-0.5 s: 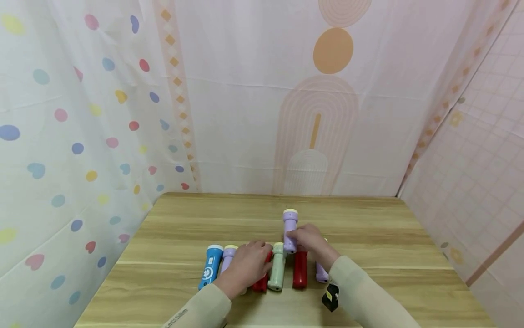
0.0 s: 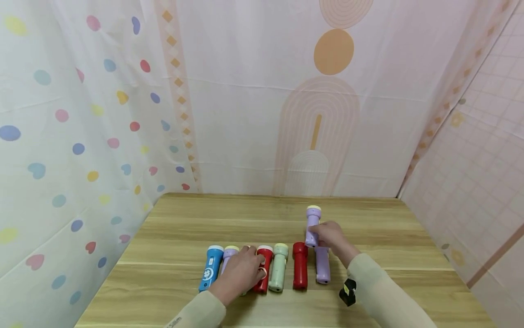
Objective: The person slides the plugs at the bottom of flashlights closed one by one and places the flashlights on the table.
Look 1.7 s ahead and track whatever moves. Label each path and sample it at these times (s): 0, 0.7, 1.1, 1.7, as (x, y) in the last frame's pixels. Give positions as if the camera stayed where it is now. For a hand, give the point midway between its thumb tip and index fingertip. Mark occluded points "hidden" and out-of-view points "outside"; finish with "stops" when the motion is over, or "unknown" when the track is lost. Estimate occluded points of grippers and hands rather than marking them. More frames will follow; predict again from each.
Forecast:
purple flashlight with yellow cap: (313, 226) (342, 241) (343, 252) hidden
right hand: (300, 230) (327, 243) (331, 256) unknown

